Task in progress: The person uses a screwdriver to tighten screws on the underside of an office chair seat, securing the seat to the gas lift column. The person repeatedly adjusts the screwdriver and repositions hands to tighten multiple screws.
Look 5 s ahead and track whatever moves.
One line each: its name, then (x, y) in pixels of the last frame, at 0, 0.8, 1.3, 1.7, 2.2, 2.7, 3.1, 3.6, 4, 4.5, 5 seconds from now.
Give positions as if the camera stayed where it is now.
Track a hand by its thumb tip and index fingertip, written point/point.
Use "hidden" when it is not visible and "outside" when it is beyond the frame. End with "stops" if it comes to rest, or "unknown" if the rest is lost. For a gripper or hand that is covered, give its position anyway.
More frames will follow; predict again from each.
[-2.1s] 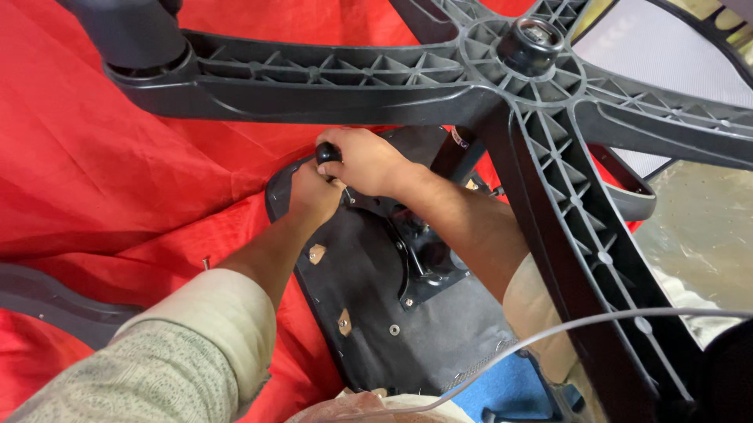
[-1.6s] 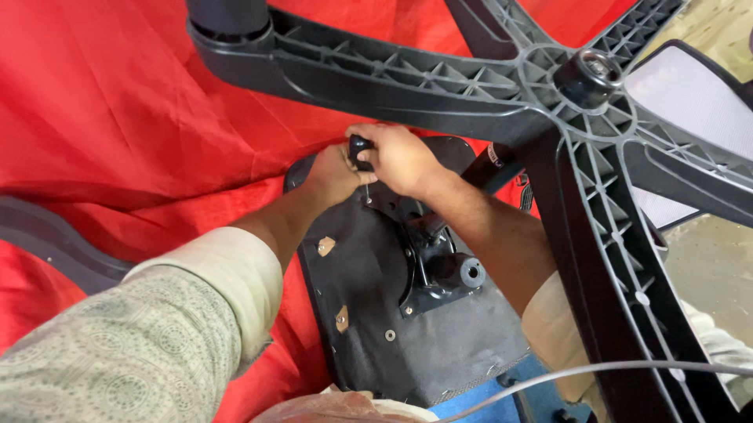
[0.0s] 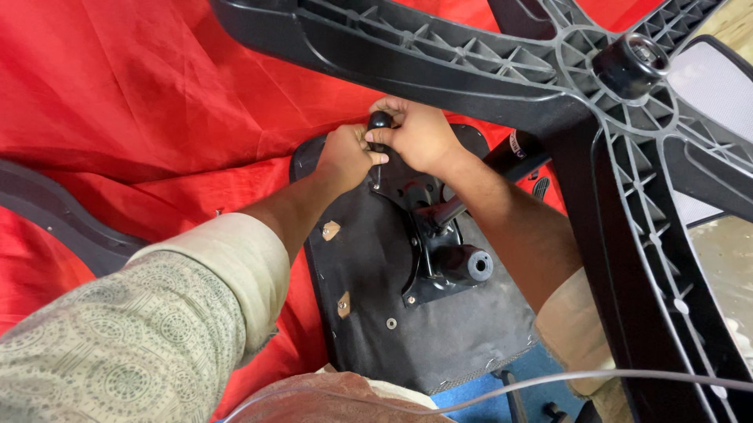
black-handled screwdriver: (379, 140) (396, 141) (391, 144) (385, 139) (382, 137) (383, 138) (381, 136) (382, 137) (379, 135) (377, 138) (368, 139)
left hand: (384, 159)/(378, 148) (397, 166)/(391, 151) (399, 165)/(402, 157) (392, 160)/(387, 150) (394, 161)/(388, 154) (391, 161)/(383, 155) (389, 158)/(383, 153) (390, 156)/(377, 155) (388, 154)/(383, 150) (386, 162)/(379, 153) (379, 157)/(376, 151)
right hand: (370, 138)/(371, 118) (379, 136)/(398, 129) (386, 142)/(395, 135) (388, 147)/(387, 121) (374, 140)/(389, 118) (375, 141)/(392, 121) (380, 144)/(382, 117) (379, 145)/(378, 116) (370, 137)/(388, 116) (365, 133)/(378, 111) (358, 136)/(362, 121)

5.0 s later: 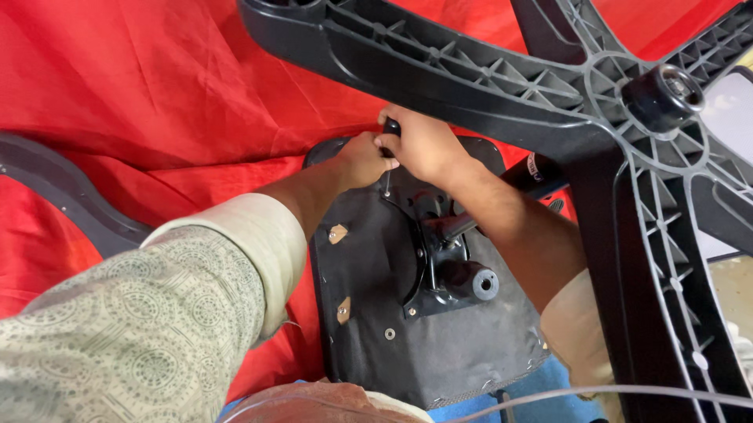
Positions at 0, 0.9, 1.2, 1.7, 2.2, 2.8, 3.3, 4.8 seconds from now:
black-handled screwdriver: (389, 145) (405, 144) (406, 150) (403, 150) (400, 150) (399, 155) (403, 148) (388, 218)
left hand: (398, 164)/(395, 157) (360, 208)/(376, 192) (361, 211)/(376, 197) (355, 218)/(378, 190) (350, 220)/(378, 194) (370, 214)/(386, 181) (397, 175)/(391, 168) (251, 200)/(254, 194)
right hand: (381, 141)/(386, 127) (404, 140)/(411, 116) (406, 150)/(410, 125) (409, 147)/(410, 131) (405, 147)/(406, 132) (389, 161)/(398, 140) (401, 154)/(397, 128) (425, 209)/(433, 214)

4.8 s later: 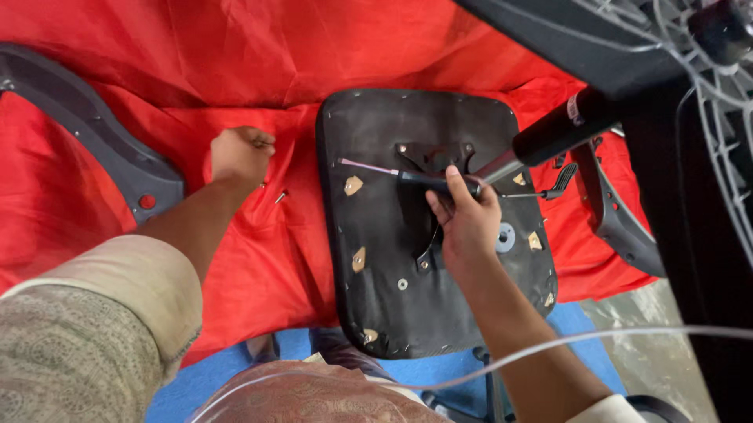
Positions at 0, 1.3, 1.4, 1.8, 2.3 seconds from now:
black-handled screwdriver: (414, 179) (416, 245) (409, 247) (409, 257) (410, 257)
left hand: (269, 148)/(272, 142) (263, 177)/(260, 174) (258, 166)/(255, 164) (241, 164)/(240, 158) (256, 169)/(256, 166)
right hand: (455, 172)/(461, 179) (455, 255)/(447, 258) (452, 260)/(445, 264) (451, 270)/(444, 272) (452, 271)/(445, 274)

